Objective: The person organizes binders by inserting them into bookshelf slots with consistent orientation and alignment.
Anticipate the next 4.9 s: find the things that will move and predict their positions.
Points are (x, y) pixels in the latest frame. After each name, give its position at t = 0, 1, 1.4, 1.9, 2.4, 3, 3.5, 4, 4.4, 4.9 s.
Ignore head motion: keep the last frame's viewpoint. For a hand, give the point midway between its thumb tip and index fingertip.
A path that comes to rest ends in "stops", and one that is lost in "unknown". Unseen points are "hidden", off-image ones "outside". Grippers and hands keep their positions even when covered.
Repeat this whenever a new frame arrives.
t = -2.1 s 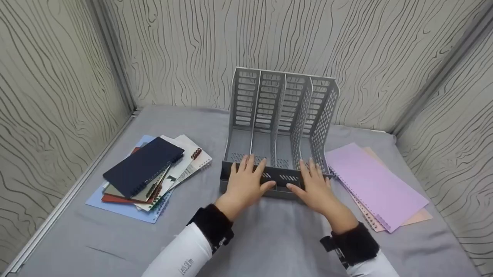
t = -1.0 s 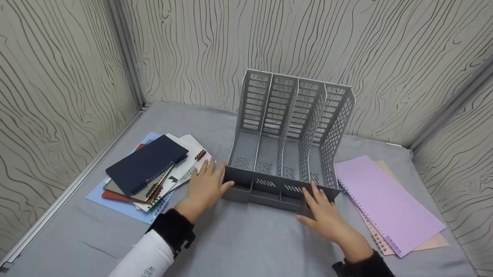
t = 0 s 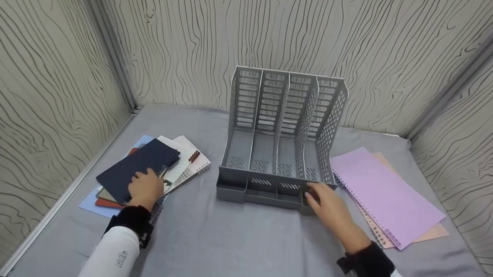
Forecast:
navy blue ring notebook: (137, 169) (134, 166) (154, 146) (201, 129) (243, 125) (301, 126) (324, 122) (326, 122) (325, 122) (330, 129)
left hand: (161, 180) (146, 171) (152, 162) (190, 152) (230, 148) (287, 147) (310, 139) (320, 135) (323, 135) (332, 148)
right hand: (310, 195) (321, 200) stops

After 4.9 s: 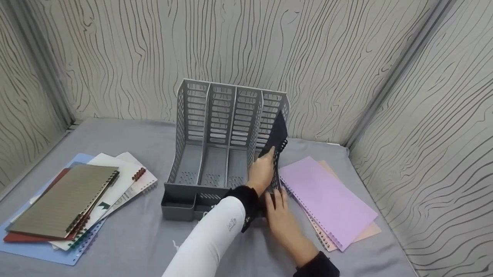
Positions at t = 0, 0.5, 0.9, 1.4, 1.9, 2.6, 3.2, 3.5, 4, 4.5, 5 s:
olive green ring notebook: (65, 200) (65, 200) (65, 200) (65, 200) (65, 200) (65, 200) (65, 200) (65, 200) (65, 200) (47, 201) (47, 202)
left hand: (279, 158) (281, 162) (278, 165) (264, 168) (239, 169) (199, 167) (159, 172) (144, 180) (116, 199) (108, 202) (107, 203)

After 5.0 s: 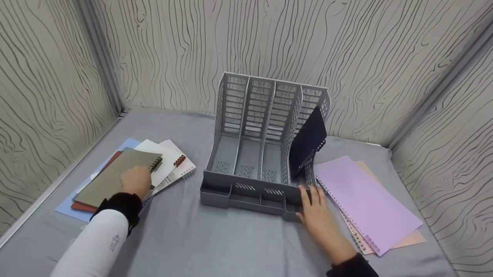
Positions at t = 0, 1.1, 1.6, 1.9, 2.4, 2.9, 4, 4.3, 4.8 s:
olive green ring notebook: (118, 178) (113, 165) (142, 145) (160, 135) (182, 128) (201, 124) (227, 121) (232, 124) (240, 130)
left hand: (152, 185) (140, 161) (156, 153) (163, 149) (177, 144) (192, 142) (212, 143) (217, 146) (227, 148)

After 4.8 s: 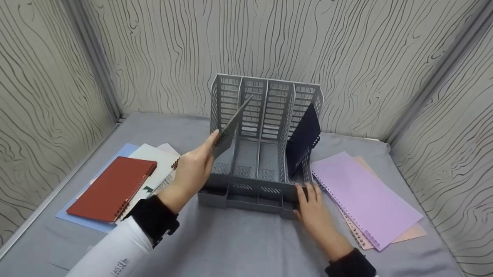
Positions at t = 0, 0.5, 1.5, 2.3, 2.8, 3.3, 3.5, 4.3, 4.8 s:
olive green ring notebook: (230, 129) (244, 131) (287, 131) (292, 127) (300, 127) (306, 127) (307, 127) (306, 131) (305, 133)
left hand: (220, 148) (234, 147) (278, 148) (288, 142) (298, 140) (305, 139) (306, 136) (305, 144) (306, 149)

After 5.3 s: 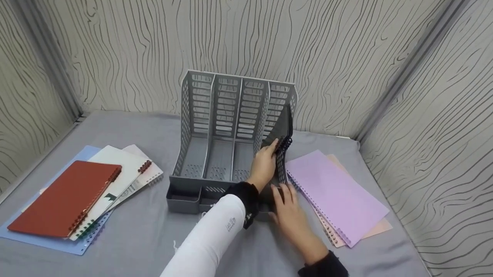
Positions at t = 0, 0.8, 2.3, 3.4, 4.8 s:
left hand: (282, 153) (281, 156) (240, 163) (179, 166) (98, 192)

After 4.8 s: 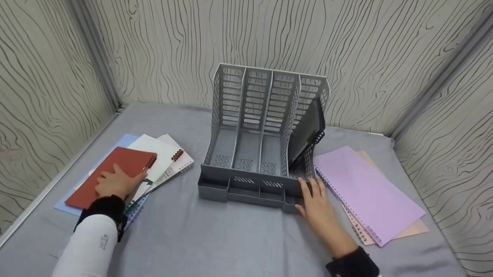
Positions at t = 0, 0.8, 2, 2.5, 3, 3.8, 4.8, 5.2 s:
red ring notebook: (112, 174) (107, 177) (152, 124) (172, 115) (190, 112) (214, 111) (249, 119) (265, 125)
left hand: (138, 176) (144, 180) (148, 138) (169, 129) (183, 131) (204, 133) (236, 137) (253, 139)

